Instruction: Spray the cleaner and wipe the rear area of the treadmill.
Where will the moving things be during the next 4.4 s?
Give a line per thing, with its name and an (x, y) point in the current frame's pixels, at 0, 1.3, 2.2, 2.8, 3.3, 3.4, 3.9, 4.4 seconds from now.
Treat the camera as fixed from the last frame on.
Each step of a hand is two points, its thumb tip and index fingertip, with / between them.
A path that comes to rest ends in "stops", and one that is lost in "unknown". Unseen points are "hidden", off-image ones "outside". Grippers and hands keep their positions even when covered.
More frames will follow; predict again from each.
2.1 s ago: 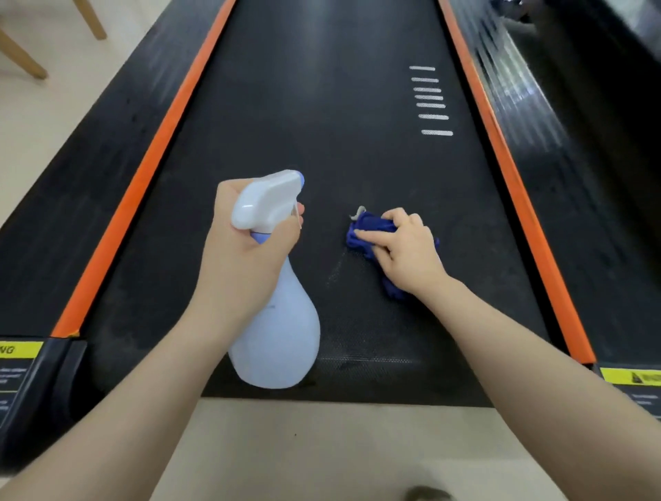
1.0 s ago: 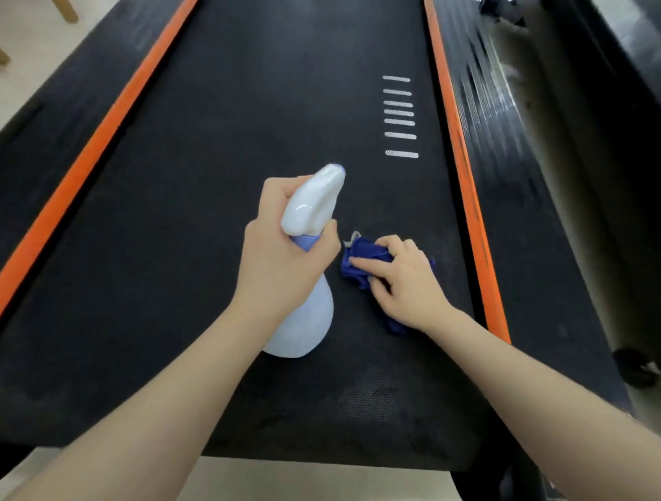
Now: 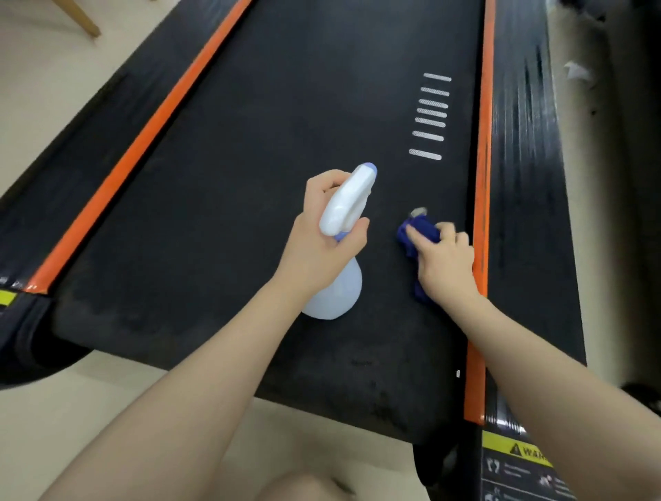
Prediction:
translucent white spray bottle: (340, 264) (270, 359) (333, 320) (282, 379) outside (246, 500) (84, 440) outside
dark blue cleaning cloth: (419, 246) (395, 299) (443, 270) (387, 334) (421, 400) (400, 398) (234, 336) (135, 317)
left hand: (360, 222)/(355, 180) (302, 294)/(297, 267) (367, 250)/(360, 226) (323, 323)/(321, 299) (326, 446)/(318, 425) (294, 433)/(289, 409) (104, 370)/(79, 352) (6, 350)/outside
right hand: (421, 253)/(407, 227) (399, 304)/(387, 276) (451, 288)/(445, 278) (389, 351)/(386, 308) (429, 390)/(426, 351) (407, 385)/(402, 347) (229, 354)/(227, 311) (135, 326)/(124, 290)

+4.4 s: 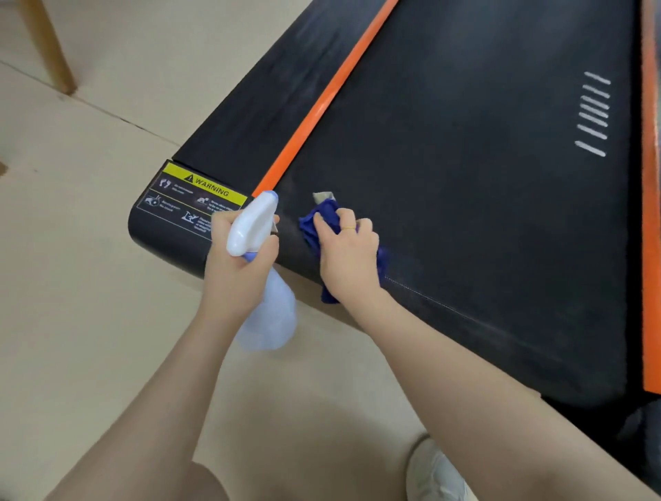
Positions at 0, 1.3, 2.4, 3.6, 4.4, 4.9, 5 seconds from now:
translucent white spray bottle: (265, 289) (343, 295) (543, 344) (486, 334) (335, 342) (347, 383) (377, 392)
dark blue cleaning cloth: (330, 238) (440, 276) (573, 315) (518, 315) (463, 300) (488, 316) (510, 331)
left hand: (274, 236)/(255, 221) (353, 249)/(349, 224) (578, 294)/(579, 276) (501, 291)/(510, 274) (341, 291)/(334, 275) (364, 329)/(351, 322) (396, 346)/(385, 337)
right hand: (332, 246)/(323, 212) (435, 288)/(437, 254) (574, 336)/(571, 293) (513, 348)/(510, 310) (463, 315)/(462, 273) (500, 318)/(481, 281) (525, 335)/(511, 296)

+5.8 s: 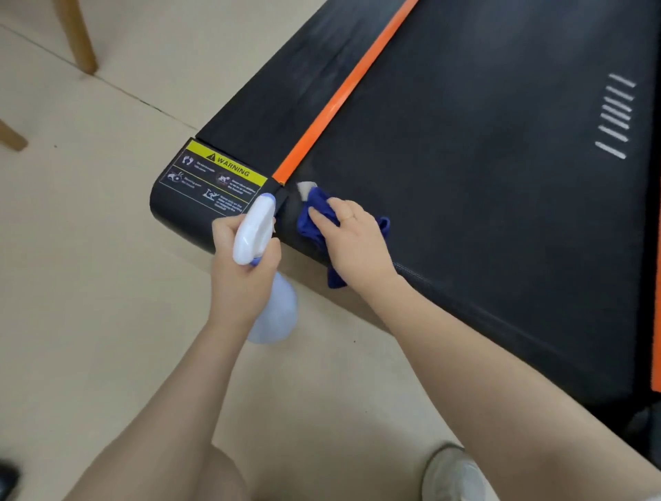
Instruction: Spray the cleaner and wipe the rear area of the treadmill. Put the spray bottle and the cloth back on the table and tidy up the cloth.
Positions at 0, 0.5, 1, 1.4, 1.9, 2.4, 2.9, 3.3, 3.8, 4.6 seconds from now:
translucent white spray bottle: (268, 289) (285, 268) (354, 314) (412, 344) (478, 373) (431, 362) (416, 349) (415, 342) (459, 335) (420, 299)
dark blue cleaning cloth: (328, 227) (374, 242) (475, 317) (524, 346) (586, 366) (484, 318) (518, 339) (527, 345) (555, 324) (549, 300)
left hand: (273, 239)/(251, 223) (290, 225)/(272, 206) (369, 277)/(366, 252) (427, 309)/(431, 284) (500, 345)/(506, 314) (448, 330)/(455, 286) (427, 319)/(441, 277) (427, 310)/(435, 266) (478, 307)/(482, 258) (443, 251)/(451, 191)
right hand: (338, 243)/(328, 215) (380, 247)/(375, 227) (477, 349)/(475, 297) (509, 375)/(527, 328) (555, 368)/(584, 339) (482, 339)/(490, 299) (506, 356)/(518, 312) (525, 370)/(524, 327) (562, 327)/(550, 296) (560, 281)/(527, 271)

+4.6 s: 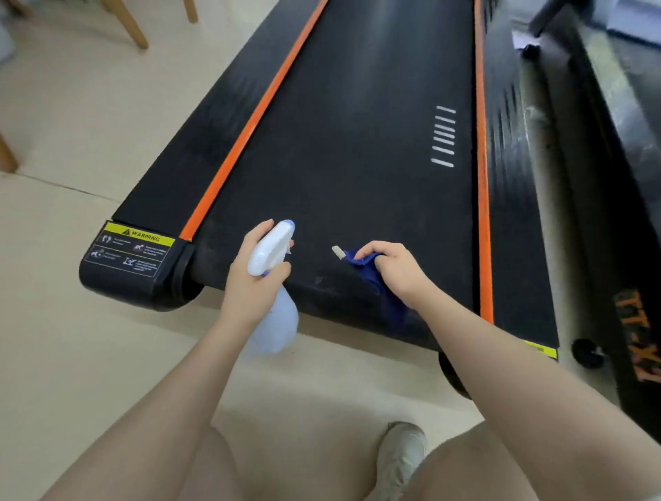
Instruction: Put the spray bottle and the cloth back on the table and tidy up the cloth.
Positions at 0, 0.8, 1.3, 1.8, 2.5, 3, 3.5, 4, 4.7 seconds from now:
translucent white spray bottle: (276, 302) hidden hidden hidden outside outside outside outside outside
dark blue cleaning cloth: (378, 281) hidden hidden hidden outside outside outside outside outside

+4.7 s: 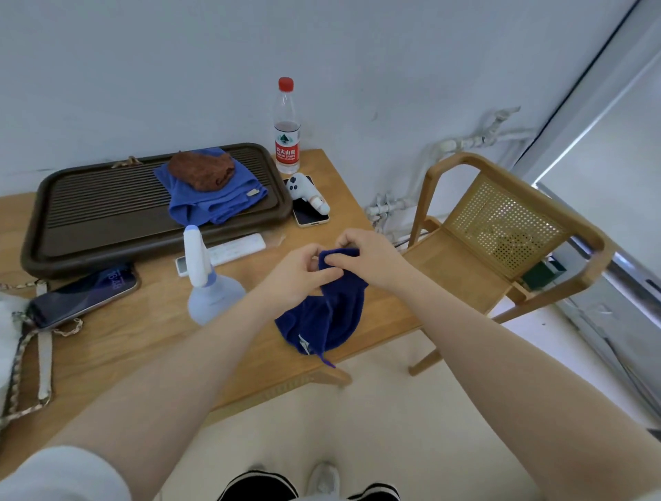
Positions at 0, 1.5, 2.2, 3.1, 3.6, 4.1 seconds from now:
dark blue cleaning cloth: (326, 307) (347, 263) (328, 268) (308, 303) (307, 290) (318, 288)
left hand: (341, 269)/(340, 267) (331, 261)/(328, 265) (308, 248)/(309, 243) (289, 326)/(296, 334) (276, 269)/(268, 257) (305, 298)/(306, 272)
right hand: (325, 254)/(335, 257) (383, 222)/(379, 217) (377, 218)/(366, 215) (344, 323)/(356, 326) (335, 255)/(338, 253) (343, 260)/(342, 248)

